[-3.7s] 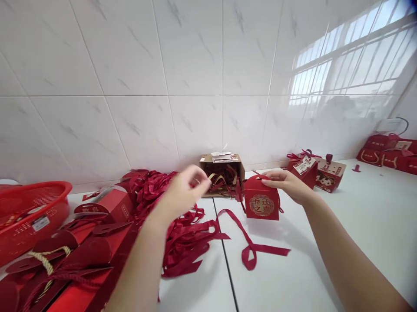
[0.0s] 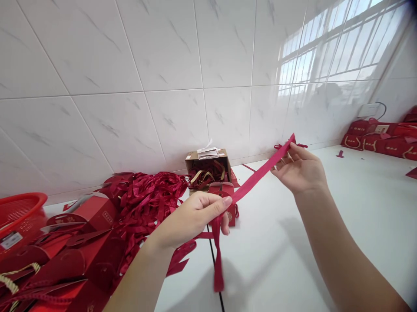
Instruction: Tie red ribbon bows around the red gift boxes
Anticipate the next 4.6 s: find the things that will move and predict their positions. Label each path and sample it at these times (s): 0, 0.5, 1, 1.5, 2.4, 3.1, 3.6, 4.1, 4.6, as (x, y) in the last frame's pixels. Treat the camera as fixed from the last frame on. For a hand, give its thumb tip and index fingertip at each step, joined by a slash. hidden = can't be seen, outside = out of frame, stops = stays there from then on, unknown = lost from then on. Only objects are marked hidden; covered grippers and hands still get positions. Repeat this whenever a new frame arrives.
small red gift box with gold emblem: (223, 201) (223, 204) (222, 209) (222, 211) (224, 218) (222, 218) (230, 224) (229, 229) (227, 225)
long red satin ribbon: (242, 191) (302, 224) (281, 226) (270, 225) (267, 230) (267, 238) (258, 262) (256, 264) (267, 254)
left hand: (233, 198)/(230, 234) (218, 197)/(215, 188) (216, 190)/(218, 187) (221, 199)/(223, 194) (218, 197)/(225, 199) (219, 193)/(209, 183) (222, 204)/(216, 193) (221, 205)/(218, 198) (206, 203)/(202, 205)
right hand: (289, 148)/(292, 146) (325, 141)/(328, 145) (236, 191)/(238, 195) (231, 195)/(234, 201) (230, 200)/(231, 193) (240, 168)/(237, 176) (223, 187)/(227, 194) (218, 200)/(222, 206) (224, 191)/(225, 190)

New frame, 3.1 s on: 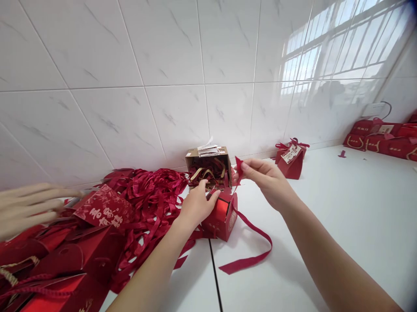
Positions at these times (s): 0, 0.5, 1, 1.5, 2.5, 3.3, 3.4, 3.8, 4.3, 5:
small red gift box with gold emblem: (221, 216) (229, 222) (228, 227) (226, 223) (219, 231) (219, 228) (219, 229) (224, 231) (225, 232) (227, 240)
long red satin ribbon: (266, 237) (256, 260) (252, 262) (265, 255) (244, 213) (234, 210) (233, 210) (236, 207) stops
left hand: (218, 191)/(209, 180) (221, 202)/(215, 191) (220, 203)/(217, 196) (205, 201)/(201, 203) (204, 212)/(196, 225) (198, 221)/(197, 223) (197, 216)/(195, 219) (209, 215)/(206, 221) (213, 217)/(215, 215) (162, 177)/(168, 175)
right hand: (240, 165)/(237, 174) (222, 185)/(226, 192) (217, 198)/(221, 204) (223, 189)/(224, 188) (247, 212)/(258, 218) (247, 206)/(246, 201) (246, 210)/(245, 201) (249, 216)/(247, 201) (254, 206)/(250, 199) (280, 173)/(275, 170)

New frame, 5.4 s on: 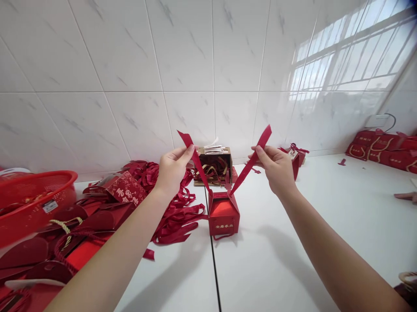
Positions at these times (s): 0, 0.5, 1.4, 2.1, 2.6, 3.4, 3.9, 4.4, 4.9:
small red gift box with gold emblem: (223, 215) (221, 217) (213, 220) (217, 217) (219, 217) (219, 217) (222, 228) (222, 226) (221, 224)
long red satin ribbon: (230, 192) (228, 189) (213, 166) (220, 194) (219, 200) (220, 205) (220, 204) (223, 208) (222, 208)
left hand: (197, 145)/(199, 146) (201, 139)/(204, 145) (203, 154)/(201, 165) (159, 191)/(157, 199) (204, 195)/(198, 199) (201, 210)/(194, 215) (216, 202)/(221, 208) (214, 208)/(226, 210) (213, 204)/(214, 208)
right hand: (255, 147)/(251, 148) (239, 142)/(236, 145) (220, 158)/(211, 161) (265, 182)/(263, 189) (235, 188)/(231, 186) (238, 205)/(244, 212) (222, 204)/(222, 210) (225, 210)/(225, 214) (232, 209)/(232, 211)

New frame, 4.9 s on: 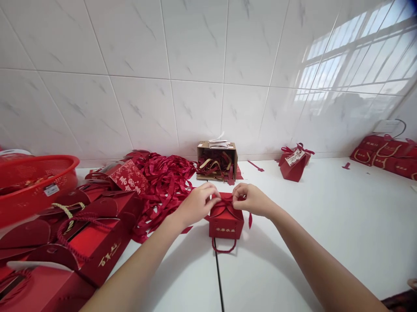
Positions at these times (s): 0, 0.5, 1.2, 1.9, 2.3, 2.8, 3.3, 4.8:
small red gift box with gold emblem: (225, 218) (222, 216) (222, 219) (247, 200) (278, 165) stops
long red satin ribbon: (225, 203) (222, 202) (221, 204) (248, 185) (282, 160) stops
flat red floral gift bag with Chinese characters: (128, 177) (128, 177) (128, 177) (128, 177) (128, 177) (125, 181) (140, 169) hidden
left hand: (218, 198)/(219, 202) (216, 193)/(217, 201) (213, 195)/(205, 198) (199, 191)/(194, 182) (194, 191)/(192, 182) (145, 172)/(122, 170) (134, 154)/(128, 145) unknown
right hand: (237, 205)/(237, 206) (240, 201)/(243, 204) (240, 209)/(245, 211) (251, 204)/(262, 178) (256, 192)/(275, 178) (245, 201)/(253, 185) (246, 192)/(251, 181) (220, 183)/(223, 179)

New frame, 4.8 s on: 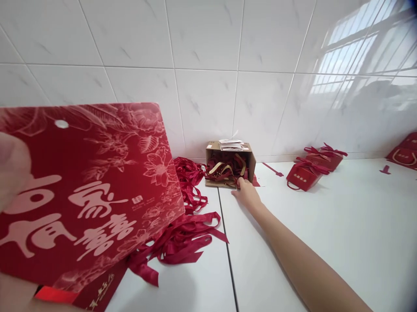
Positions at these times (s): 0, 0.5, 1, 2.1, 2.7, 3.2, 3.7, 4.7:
flat red floral gift bag with Chinese characters: hidden hidden hidden (247, 302) outside outside (265, 295) (215, 242)
short dark red ribbon handle: (240, 180) (241, 186) (254, 222) (285, 264) (328, 272) (316, 244) (286, 234) (297, 185)
right hand: (234, 191)/(237, 185) (246, 187)/(243, 188) (271, 201)/(255, 207) (287, 254)/(291, 266) (335, 231)/(318, 257) unknown

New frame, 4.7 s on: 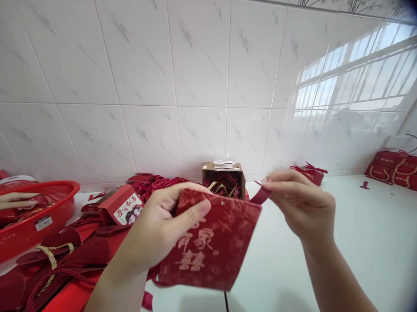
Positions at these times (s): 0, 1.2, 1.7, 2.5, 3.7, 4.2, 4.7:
flat red floral gift bag with Chinese characters: (207, 240) (223, 212) (241, 213) (244, 211) (247, 208) (247, 209) (256, 202)
short dark red ribbon handle: (260, 197) (248, 248) (215, 195) (219, 228) (224, 220) (224, 226) (238, 240)
left hand: (215, 203)/(217, 203) (233, 214)/(245, 203) (217, 199)/(217, 188) (218, 215)/(232, 210) (220, 211)/(234, 205) (229, 216)/(239, 212) (233, 231)/(254, 224)
right hand: (268, 194)/(265, 188) (249, 205)/(255, 199) (236, 198)/(252, 202) (235, 227)/(254, 229) (240, 223)/(255, 222) (240, 227)/(256, 230) (250, 219)/(257, 219)

